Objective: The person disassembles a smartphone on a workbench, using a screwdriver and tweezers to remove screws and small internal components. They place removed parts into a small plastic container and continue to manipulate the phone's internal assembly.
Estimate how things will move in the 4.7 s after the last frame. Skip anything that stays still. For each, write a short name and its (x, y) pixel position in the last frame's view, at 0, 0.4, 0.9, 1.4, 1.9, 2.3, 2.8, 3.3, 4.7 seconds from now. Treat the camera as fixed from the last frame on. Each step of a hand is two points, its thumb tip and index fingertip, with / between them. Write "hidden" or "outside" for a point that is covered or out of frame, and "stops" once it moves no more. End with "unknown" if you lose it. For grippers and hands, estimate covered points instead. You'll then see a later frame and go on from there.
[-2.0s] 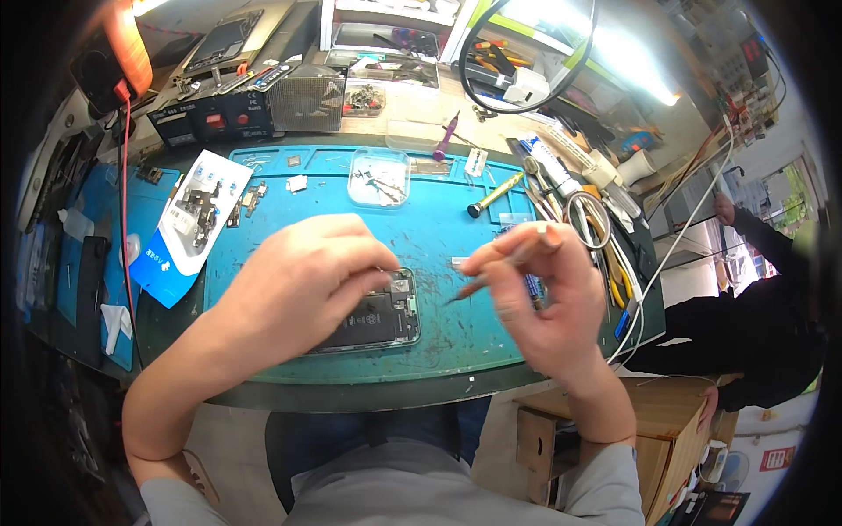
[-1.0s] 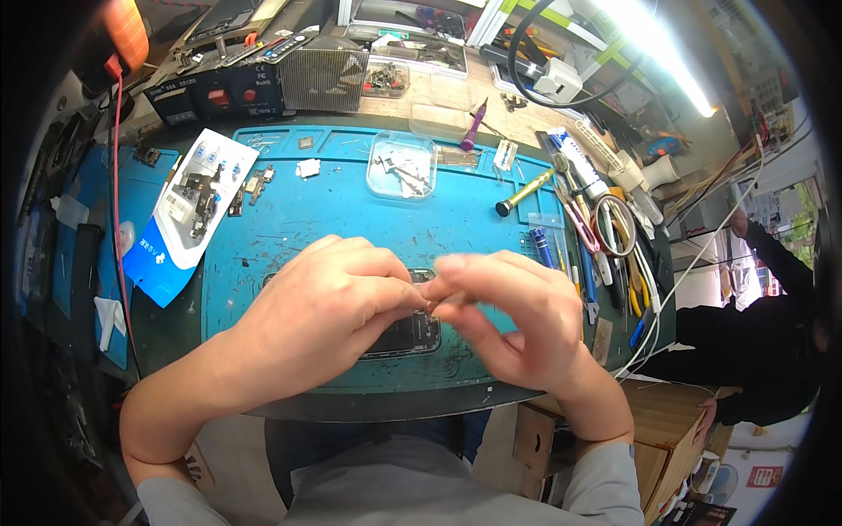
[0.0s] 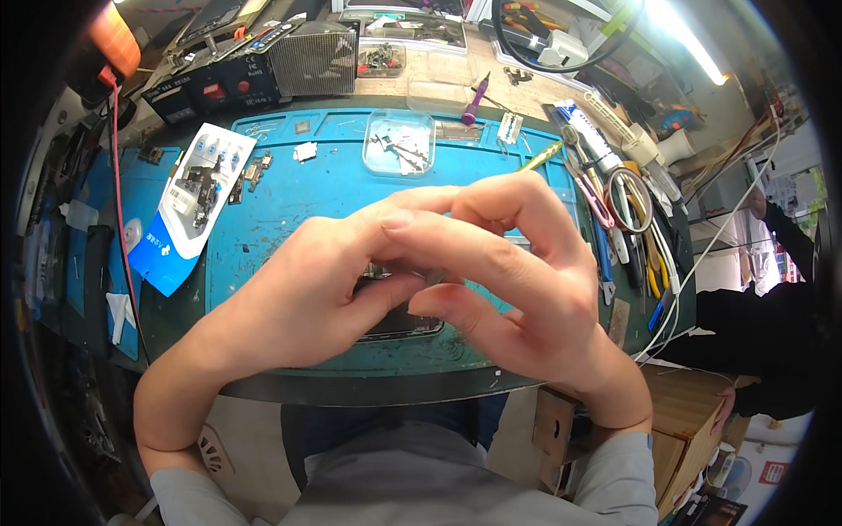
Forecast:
silver and orange precision screwdriver: (434, 275) (432, 277) (438, 272) (445, 266) (439, 259) (532, 227) (505, 210) (476, 238) (441, 264)
left hand: (420, 292)/(456, 209) (418, 292)/(457, 193) (426, 306)/(460, 194) (422, 304)/(449, 200) (424, 300)/(435, 243) (388, 245)/(385, 233) (306, 155)/(306, 148) (338, 173)/(338, 166) (322, 172)/(348, 140)
right hand: (411, 294)/(380, 224) (426, 290)/(386, 229) (421, 292)/(389, 234) (425, 288)/(390, 212) (428, 277)/(405, 191) (508, 237)/(576, 115) (483, 215)/(516, 118) (456, 243)/(454, 154) (426, 274)/(389, 209)

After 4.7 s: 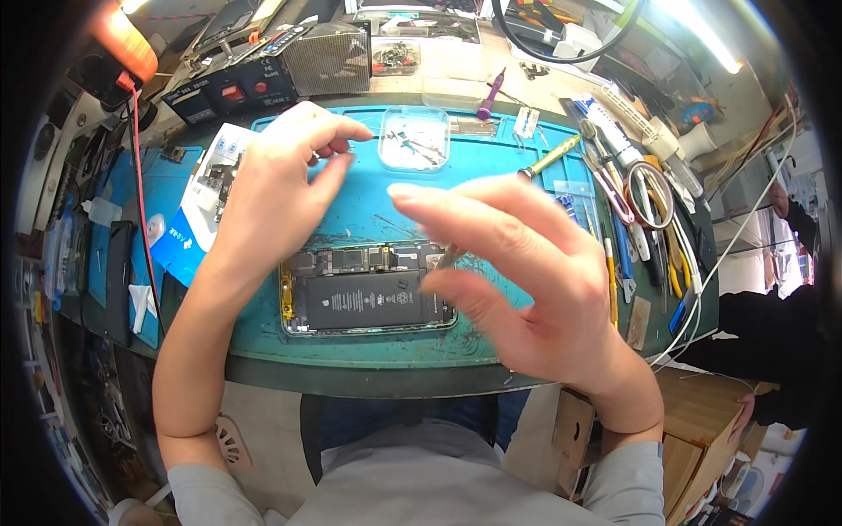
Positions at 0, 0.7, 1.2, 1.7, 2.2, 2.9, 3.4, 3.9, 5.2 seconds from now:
silver and orange precision screwdriver: (450, 255) (460, 239) (493, 224) (618, 192) (575, 209) stops
metal tweezers with yellow label: hidden hidden hidden (600, 259) (600, 259) (603, 292) (511, 329) (530, 314) (542, 280)
left hand: (339, 167)/(363, 136) (437, 276)/(453, 222) (423, 282)/(429, 247) (414, 266)/(418, 257) (414, 248)/(421, 240) (398, 266)/(409, 243) (401, 287)/(416, 253) (402, 287)/(420, 258) (394, 286)/(404, 269)
right hand: (436, 265)/(394, 199) (446, 249)/(404, 173) (457, 237)/(463, 134) (628, 161)/(663, 96) (610, 226)/(613, 207) (559, 305)/(560, 246) (459, 325)/(461, 299) (474, 308)/(473, 291) (490, 268)/(476, 263)

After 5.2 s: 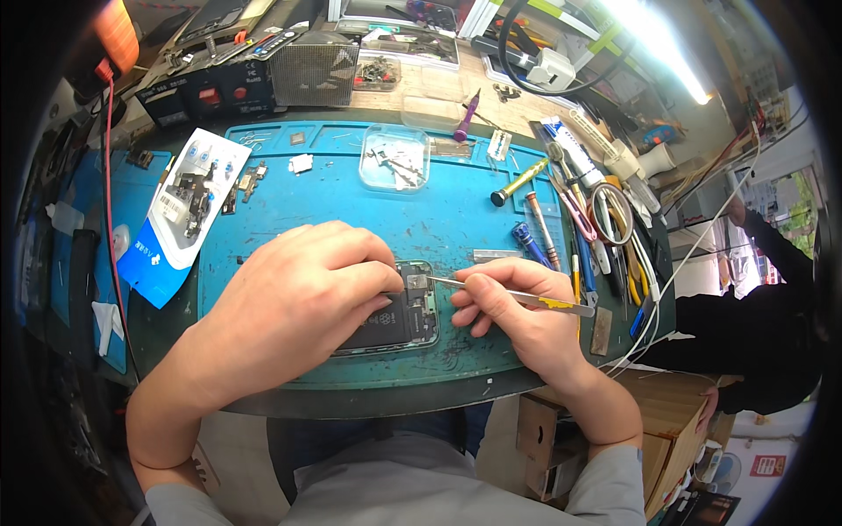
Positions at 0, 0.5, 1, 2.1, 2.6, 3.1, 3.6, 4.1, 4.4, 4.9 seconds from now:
metal tweezers with yellow label: (516, 297) (496, 348) (487, 349) (472, 368) (459, 366) (456, 363) (453, 371) (454, 378) stops
left hand: (375, 307)/(385, 289) (373, 304)/(392, 278) (372, 297)/(392, 271) (378, 289)/(385, 274) (378, 286)/(387, 275) (374, 299)/(391, 284) (365, 305)/(380, 280) (367, 303)/(385, 279) (366, 299)/(383, 279) (362, 291)/(380, 278)
right hand: (467, 287)/(451, 281) (447, 343)/(445, 320) (443, 340)/(442, 316) (432, 349)/(436, 325) (428, 348)/(431, 324) (424, 350)/(429, 322) (429, 356)/(427, 329) (422, 357)/(425, 336) (435, 357)/(439, 338) (426, 362)/(429, 341)

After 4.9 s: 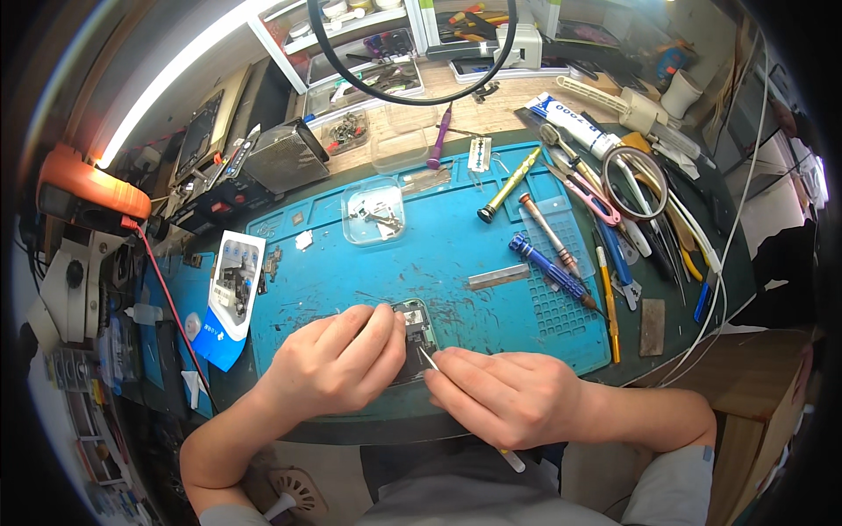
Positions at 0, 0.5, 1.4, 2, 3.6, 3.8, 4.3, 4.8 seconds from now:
metal tweezers with yellow label: (471, 409) (460, 398) (454, 395) (454, 396) (458, 399) (462, 393) (461, 388) (461, 384)
small phone camera module: (413, 317) (413, 317) (413, 317) (413, 317) (388, 318) (380, 316) (269, 239) (314, 197)
left hand: (380, 334)/(390, 321) (378, 332)/(390, 320) (374, 335)/(386, 317) (384, 341)/(395, 330) (367, 336)/(367, 343) (360, 335)/(363, 337) (270, 261)/(271, 252) (304, 222)/(304, 211)
right hand: (445, 390)/(441, 372) (450, 381)/(440, 358) (444, 377)/(431, 361) (444, 380)/(429, 355) (439, 375)/(434, 355) (438, 370)/(434, 348) (435, 363)/(436, 346) (439, 362)/(434, 346)

